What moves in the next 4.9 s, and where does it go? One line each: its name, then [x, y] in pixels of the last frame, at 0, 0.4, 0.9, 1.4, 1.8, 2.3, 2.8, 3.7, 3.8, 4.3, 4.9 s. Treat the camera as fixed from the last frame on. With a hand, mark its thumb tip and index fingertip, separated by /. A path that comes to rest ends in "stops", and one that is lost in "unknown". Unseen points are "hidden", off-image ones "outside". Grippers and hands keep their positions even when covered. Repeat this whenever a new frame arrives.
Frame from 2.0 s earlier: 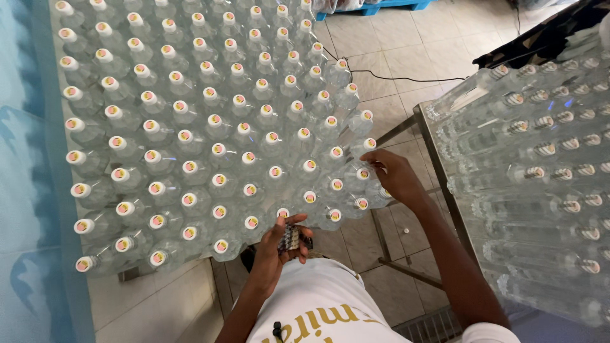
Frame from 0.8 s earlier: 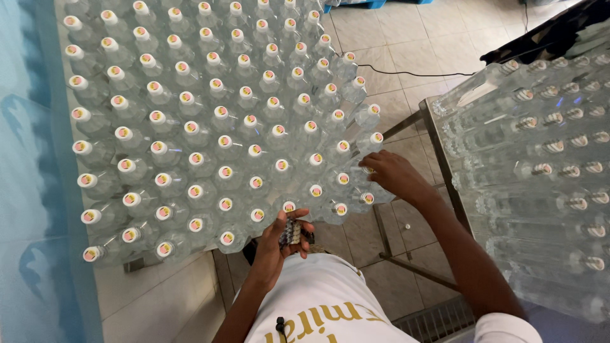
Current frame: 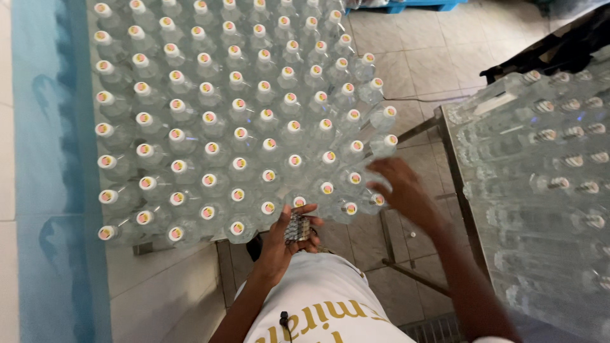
stack of patterned plastic cap seals: [298, 228] [301, 229] [298, 226] [303, 231] [300, 228] [277, 234] [270, 236] [267, 236] [266, 237] [261, 236] [271, 240]
clear plastic cap seal: hidden hidden hidden hidden [336, 207] [333, 150] [329, 153] [327, 158] stops
left hand: [287, 207]/[316, 207] [286, 208]/[312, 203] [286, 206]/[314, 205] [300, 209]/[319, 209] [294, 209]/[314, 206] [269, 217]/[292, 209] [262, 217]/[284, 209] [258, 217]/[283, 209] [257, 216]/[282, 210] [238, 217]/[280, 204] [255, 213]/[287, 214]
right hand: [369, 189]/[364, 170] [302, 234]/[305, 214] [307, 221]/[302, 214] [308, 227]/[308, 217] [335, 212]/[335, 202] [343, 152]/[334, 146] [338, 149]/[324, 146] [334, 165]/[318, 156] [333, 166]/[318, 155] [291, 217]/[284, 208] [277, 234]/[277, 221]

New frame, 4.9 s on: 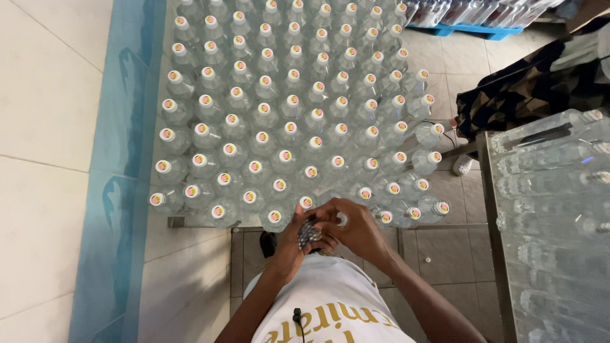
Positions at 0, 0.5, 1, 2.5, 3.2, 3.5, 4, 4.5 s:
stack of patterned plastic cap seals: [308, 232] [306, 228] [292, 230] [292, 230] [288, 228] [296, 229] [319, 227] [343, 229]
clear plastic cap seal: hidden [337, 189] [336, 156] [340, 162] stops
left hand: [298, 204]/[326, 211] [293, 204]/[325, 205] [278, 207]/[312, 204] [279, 206]/[312, 207] [268, 205]/[305, 199] [278, 205]/[313, 201] [307, 201]/[336, 205] [332, 202]/[355, 203]
right hand: [315, 228]/[317, 215] [339, 191]/[336, 185] [341, 152]/[333, 150] [349, 166]/[333, 154] [303, 222]/[307, 205] [303, 228]/[306, 217] [330, 221]/[332, 205] [335, 226]/[342, 227]

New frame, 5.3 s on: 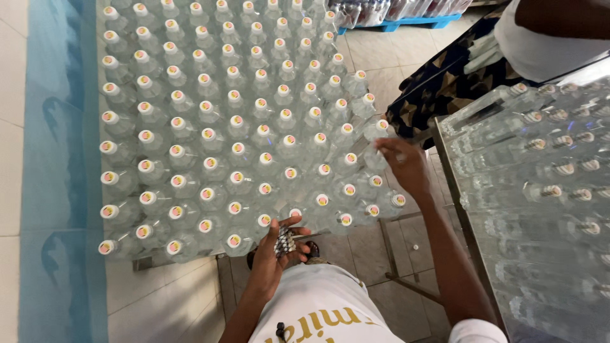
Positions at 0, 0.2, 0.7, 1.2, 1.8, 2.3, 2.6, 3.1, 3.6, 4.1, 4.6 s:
clear plastic cap seal: hidden hidden hidden hidden hidden hidden hidden [311, 207] [353, 151] [351, 154] [351, 157]
right hand: [382, 146]/[375, 145] [388, 143]/[382, 137] [395, 153]/[384, 145] [384, 160]/[379, 147] [333, 216]/[331, 204] [294, 236]/[290, 223] [292, 234]/[286, 218] [313, 214]/[308, 205] [356, 150]/[352, 145] [354, 153]/[345, 150] [352, 166]/[343, 151]

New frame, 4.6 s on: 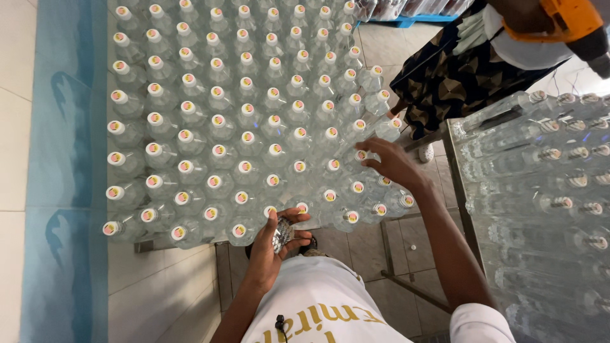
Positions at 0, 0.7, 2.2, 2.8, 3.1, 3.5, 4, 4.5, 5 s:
stack of patterned plastic cap seals: [281, 234] [281, 239] [309, 238] [308, 242] [290, 246] [216, 253] [195, 263] [204, 267] [199, 259]
left hand: [272, 212]/[301, 211] [272, 217]/[300, 215] [298, 219]/[321, 215] [289, 225]/[319, 211] [270, 227]/[298, 207] [186, 234]/[228, 208] [165, 230]/[219, 223] [184, 241]/[229, 242] [181, 240]/[215, 232]
right hand: [362, 163]/[354, 147] [360, 165]/[358, 152] [363, 167]/[355, 153] [347, 198]/[348, 187] [295, 241]/[298, 229] [225, 255]/[228, 235] [204, 266]/[198, 245] [212, 248]/[203, 235] [208, 241]/[199, 236]

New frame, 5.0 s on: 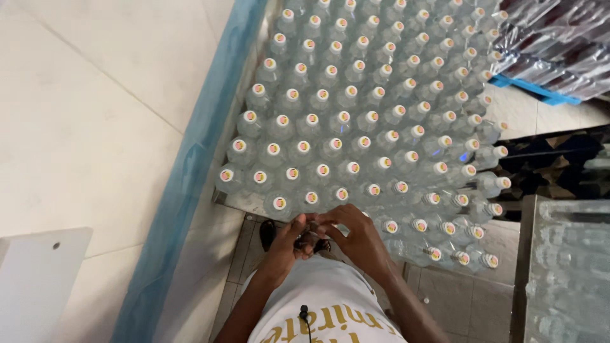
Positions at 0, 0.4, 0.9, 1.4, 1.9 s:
stack of patterned plastic cap seals: [307, 238] [307, 235] [283, 231] [279, 230] [279, 228]
clear plastic cap seal: [314, 227] [319, 222] [321, 165] stops
left hand: [300, 216]/[321, 219] [306, 212]/[323, 217] [280, 208]/[301, 208] [275, 206]/[296, 206] [275, 205]/[296, 206]
right hand: [322, 226]/[317, 218] [326, 221]/[325, 214] [322, 162]/[317, 157] [326, 163]/[321, 154] [323, 167]/[317, 161]

